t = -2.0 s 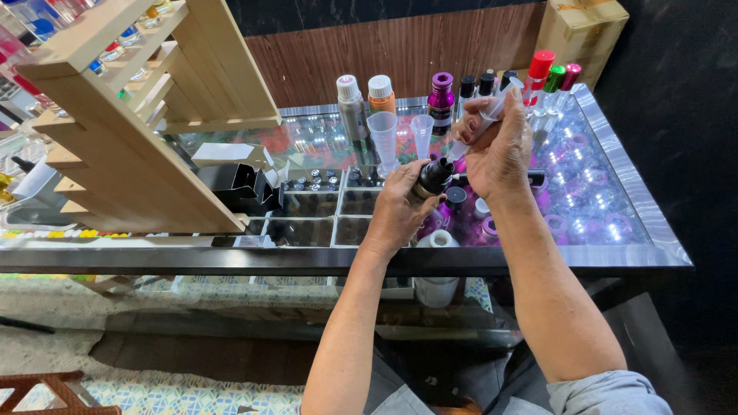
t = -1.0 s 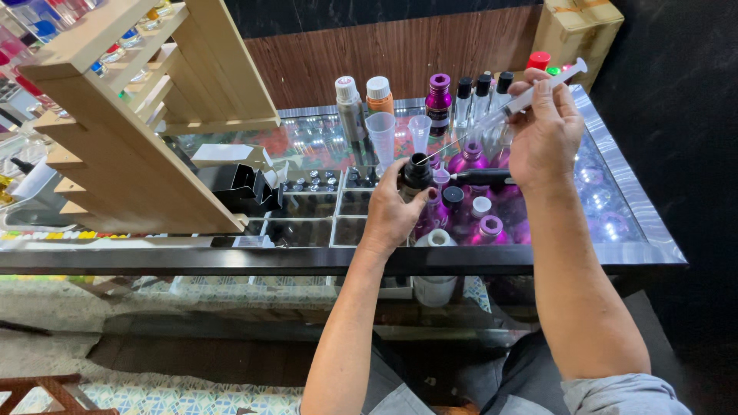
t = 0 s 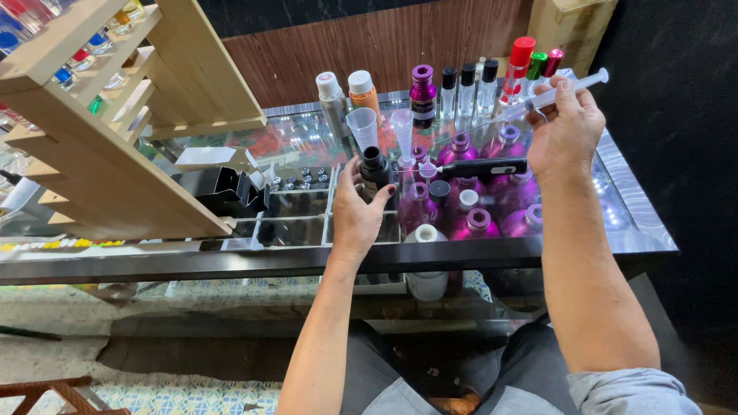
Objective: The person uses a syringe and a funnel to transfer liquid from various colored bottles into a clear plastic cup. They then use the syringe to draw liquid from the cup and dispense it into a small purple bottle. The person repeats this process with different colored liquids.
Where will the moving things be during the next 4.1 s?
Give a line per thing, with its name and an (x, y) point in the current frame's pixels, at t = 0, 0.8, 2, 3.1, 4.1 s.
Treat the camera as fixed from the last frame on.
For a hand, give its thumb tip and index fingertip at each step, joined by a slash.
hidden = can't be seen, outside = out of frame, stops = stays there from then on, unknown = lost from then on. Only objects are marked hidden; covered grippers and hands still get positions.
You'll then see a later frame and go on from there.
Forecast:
clear plastic syringe: (540, 100) (551, 95) (563, 90) (540, 85) (538, 87)
small clear measuring cup: (402, 133) (402, 133) (428, 129) (440, 135) (441, 135)
left hand: (388, 185)/(363, 160) (435, 168)/(390, 150) (434, 142)/(422, 127) (439, 144)/(433, 127) (439, 145)/(434, 129)
right hand: (566, 81)/(553, 80) (578, 78)/(570, 76) (600, 74)/(590, 70) (615, 56)/(549, 58) (599, 63)/(554, 51)

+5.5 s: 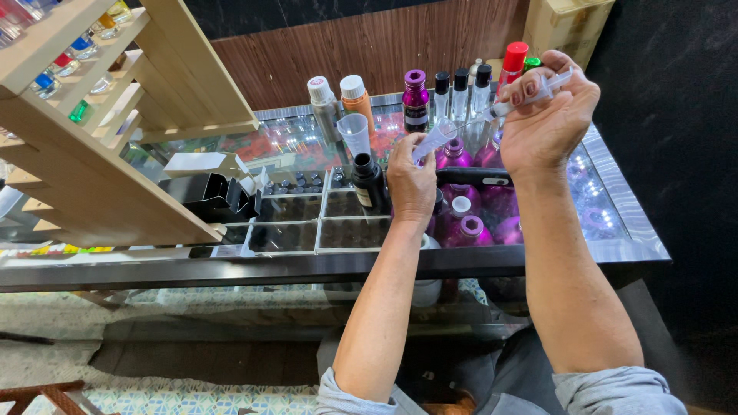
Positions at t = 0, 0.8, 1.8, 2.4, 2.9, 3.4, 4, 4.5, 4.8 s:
clear plastic syringe: (529, 95) (526, 96) (522, 97) (528, 93) (546, 84) stops
small clear measuring cup: (434, 139) (433, 139) (433, 141) (427, 137) (418, 134) (407, 134) stops
left hand: (432, 151)/(427, 137) (433, 150)/(428, 137) (432, 151)/(427, 139) (430, 149)/(424, 142) (427, 146)/(417, 140) (431, 146)/(404, 133) (417, 147)/(400, 132) stops
right hand: (568, 78)/(544, 57) (568, 80)/(548, 58) (559, 81)/(546, 57) (579, 72)/(555, 54) (567, 72)/(594, 60) (566, 72)/(590, 63) stops

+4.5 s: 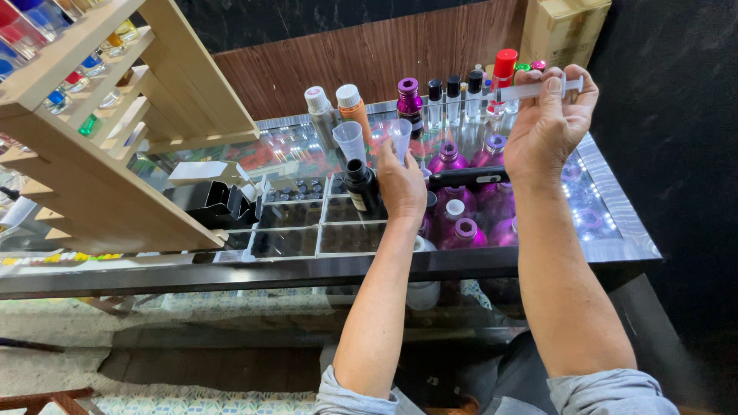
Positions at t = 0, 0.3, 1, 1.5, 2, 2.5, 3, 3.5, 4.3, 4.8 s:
black bottle: (361, 187) (361, 187) (361, 187) (361, 187) (361, 187) (361, 186) (374, 198) (393, 206) stops
clear plastic syringe: (533, 90) (532, 92) (532, 97) (536, 103) (520, 121) (520, 128) (507, 145) (503, 151) (496, 159) (496, 159)
left hand: (407, 151)/(394, 137) (408, 151)/(395, 142) (411, 168)/(388, 149) (408, 214)/(397, 197) (369, 220)/(326, 192) (377, 204)/(344, 182) (390, 223)/(364, 195) (372, 225)/(367, 198) (360, 181)/(345, 148) (367, 177)/(353, 154)
right hand: (553, 78)/(574, 71) (551, 79)/(572, 71) (549, 84)/(568, 78) (557, 90)/(574, 86) (532, 105)/(550, 101) (529, 113)/(552, 111) (515, 141)/(524, 132) (508, 138)/(522, 138) (414, 154)/(427, 118) (389, 150)/(399, 126)

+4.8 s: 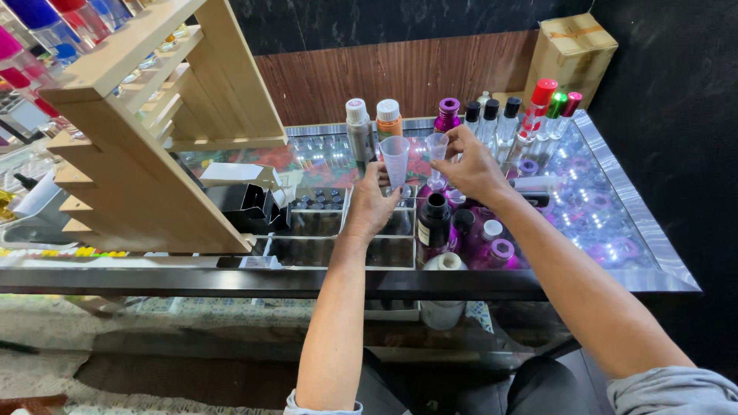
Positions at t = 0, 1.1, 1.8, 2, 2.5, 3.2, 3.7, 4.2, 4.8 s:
black bottle: (434, 222) (434, 222) (434, 222) (434, 222) (434, 222) (434, 222) (434, 207) stops
small clear measuring cup: (437, 154) (414, 130) (426, 130) (426, 147) (419, 149) stops
large clear measuring cup: (395, 163) (393, 162) (385, 160) (373, 157) stops
white bottle plug: (492, 228) (492, 228) (492, 228) (492, 228) (492, 228) (492, 228) (489, 224) (442, 185) (439, 183)
left hand: (403, 190)/(390, 167) (403, 192)/(389, 167) (394, 189)/(380, 164) (384, 186)/(363, 154) (382, 188)/(361, 157) (384, 224)/(376, 204) (457, 227)/(432, 197) (458, 219)/(434, 188) (456, 220)/(432, 186)
right hand: (428, 165)/(440, 143) (423, 135)/(402, 130) (421, 142)/(428, 112) (423, 156)/(432, 120) (416, 166)/(422, 125) (485, 238)/(484, 220) (485, 233)/(485, 222) (445, 190)/(446, 189) (436, 187)/(441, 198)

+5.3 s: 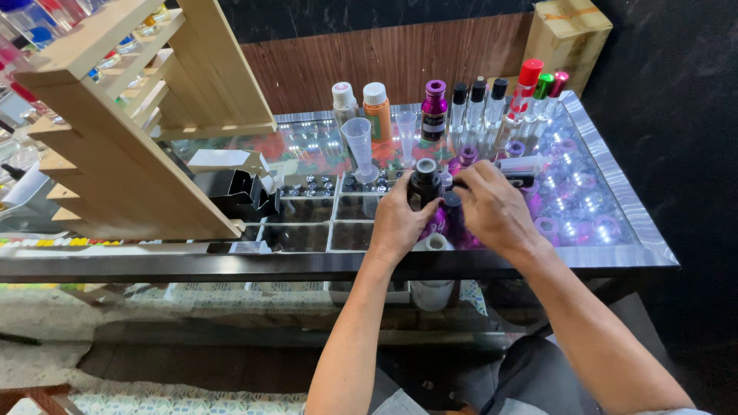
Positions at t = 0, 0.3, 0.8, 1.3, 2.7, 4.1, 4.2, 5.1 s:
black bottle: (422, 187) (420, 187) (423, 190) (425, 188) (421, 193) (421, 140) (419, 140) (408, 113)
black bottle cap: (451, 199) (449, 202) (427, 174) (429, 168) (425, 177) (425, 117) (422, 116) (409, 96)
left hand: (442, 201)/(419, 171) (441, 203)/(418, 173) (447, 205)/(425, 172) (438, 208)/(419, 174) (444, 206)/(426, 184) (409, 155)/(399, 158) (407, 155)/(397, 159) (403, 164)/(394, 161)
right hand: (453, 188)/(456, 180) (450, 213)/(451, 198) (424, 175)/(412, 160) (417, 188)/(433, 162) (421, 177)/(408, 165) (418, 131)/(413, 109) (419, 132)/(409, 111) (428, 162)/(410, 150)

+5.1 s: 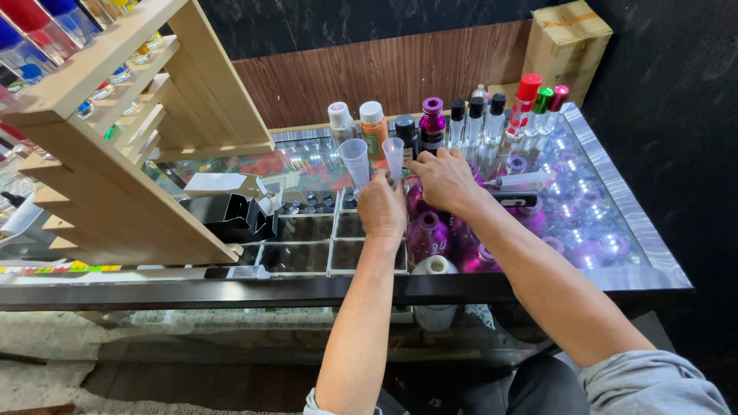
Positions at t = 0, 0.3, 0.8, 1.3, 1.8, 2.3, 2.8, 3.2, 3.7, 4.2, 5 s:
large clear measuring cup: (356, 164) (356, 164) (356, 164) (356, 164) (354, 166) (354, 163) (349, 169) (353, 167) (370, 182) (375, 189) (413, 189)
black handheld electric mixer: (507, 201) (507, 201) (507, 201) (507, 201) (507, 201) (507, 201) (507, 201) (507, 201) (504, 207) (560, 192) (501, 154)
left hand: (401, 182)/(392, 179) (400, 182)/(392, 178) (404, 182)/(398, 177) (400, 189)/(387, 175) (370, 201)/(333, 177) (374, 182)/(349, 171) (367, 185)/(349, 174) (370, 186)/(351, 172) (380, 200)/(365, 179) (371, 207)/(364, 184) (404, 211)/(402, 187)
right hand: (427, 180)/(408, 167) (424, 176)/(404, 160) (433, 171)/(410, 159) (526, 144)/(524, 135) (528, 184)/(518, 169) (525, 185)/(522, 173) (535, 179)/(523, 165) (521, 175)/(519, 167) (514, 214)/(511, 194) (571, 192)/(565, 168) (507, 126)/(509, 107)

